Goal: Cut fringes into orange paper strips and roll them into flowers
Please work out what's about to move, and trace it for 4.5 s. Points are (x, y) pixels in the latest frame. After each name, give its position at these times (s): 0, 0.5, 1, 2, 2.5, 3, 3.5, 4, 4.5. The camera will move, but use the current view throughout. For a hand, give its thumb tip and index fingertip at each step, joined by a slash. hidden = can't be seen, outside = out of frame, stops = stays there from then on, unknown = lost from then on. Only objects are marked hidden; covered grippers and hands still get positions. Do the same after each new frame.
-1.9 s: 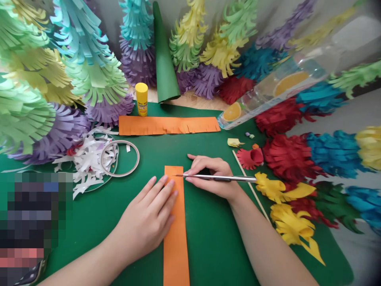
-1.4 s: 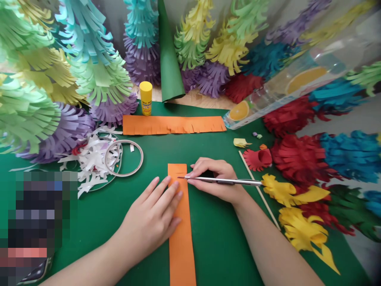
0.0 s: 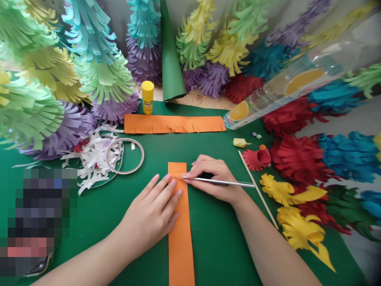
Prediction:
silver craft knife: (216, 181) (217, 180) (225, 181) (230, 174) (226, 176) (222, 177) (220, 178) (224, 177) (223, 178)
left hand: (178, 208)/(182, 191) (178, 208)/(181, 192) (178, 208)/(181, 192) (177, 209)/(181, 192) (178, 208)/(183, 192) (177, 208)/(184, 192) (178, 214)/(184, 192) (180, 218)/(184, 191) (178, 212)/(182, 190)
right hand: (185, 179)/(187, 179) (187, 178)/(188, 180) (195, 179)/(197, 183) (199, 176)/(204, 177) (196, 177)/(200, 178) (193, 177)/(195, 178) stops

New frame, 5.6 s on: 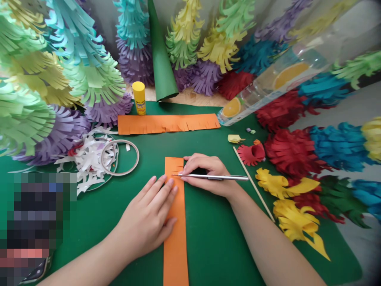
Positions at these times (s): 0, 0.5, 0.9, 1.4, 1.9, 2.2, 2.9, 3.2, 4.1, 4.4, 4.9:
silver craft knife: (211, 176) (212, 180) (213, 180) (218, 179) (222, 177) (223, 176) (227, 177) (224, 174) (224, 172) (216, 176) (211, 179)
right hand: (182, 177)/(183, 177) (182, 177)/(185, 180) (182, 178)/(186, 180) (188, 176)/(193, 181) (191, 176)/(198, 181) (193, 176)/(200, 182) (194, 174)/(204, 181) (193, 174)/(201, 178) (193, 173)/(199, 173) (186, 177)/(191, 177) (181, 179)/(185, 178)

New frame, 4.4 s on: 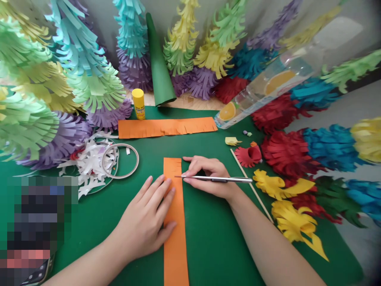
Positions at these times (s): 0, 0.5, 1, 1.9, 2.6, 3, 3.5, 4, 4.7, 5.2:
right hand: (184, 179)/(189, 179) (180, 181)/(183, 181) (180, 181)/(184, 181) (181, 180)/(186, 184) (186, 180)/(192, 184) (189, 179)/(194, 184) (192, 178)/(199, 184) (189, 178)/(196, 180) (185, 179)/(187, 180) (185, 180)/(187, 178)

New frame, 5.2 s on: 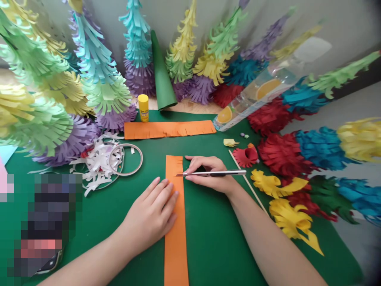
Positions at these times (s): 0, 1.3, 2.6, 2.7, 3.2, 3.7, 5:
silver craft knife: (212, 173) (206, 179) (217, 176) (217, 176) (218, 176) (218, 172) (210, 178)
right hand: (186, 178)/(188, 176) (181, 179)/(184, 180) (190, 177)/(195, 181) (190, 177)/(195, 181) (192, 177)/(198, 181) (193, 176)/(198, 176) (184, 181)/(185, 179)

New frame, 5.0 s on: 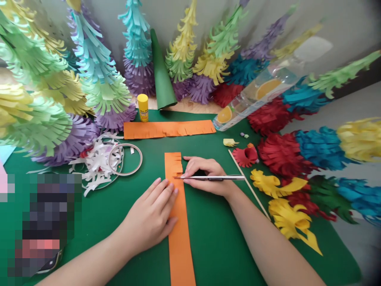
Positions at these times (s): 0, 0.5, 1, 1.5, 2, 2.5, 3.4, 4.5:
silver craft knife: (210, 178) (207, 178) (208, 182) (214, 180) (217, 179) (218, 179) (222, 177) (214, 176)
right hand: (184, 181)/(185, 179) (183, 181)/(184, 180) (182, 181)/(185, 183) (187, 180)/(192, 184) (189, 181)/(194, 184) (190, 180)/(195, 184) (194, 177)/(203, 182) (188, 179)/(192, 180)

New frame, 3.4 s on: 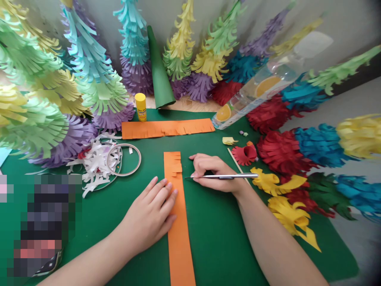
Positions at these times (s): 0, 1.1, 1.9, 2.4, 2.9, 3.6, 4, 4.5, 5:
silver craft knife: (221, 176) (213, 175) (214, 174) (208, 175) (206, 175) (207, 178) (210, 177) (215, 176) (218, 176)
right hand: (193, 177)/(202, 182) (187, 179)/(191, 179) (187, 176)/(191, 174) (183, 178)/(184, 176) (182, 178)/(181, 176) (181, 178)/(183, 180) (184, 178)/(188, 181) (188, 176)/(195, 181) (191, 176)/(198, 181)

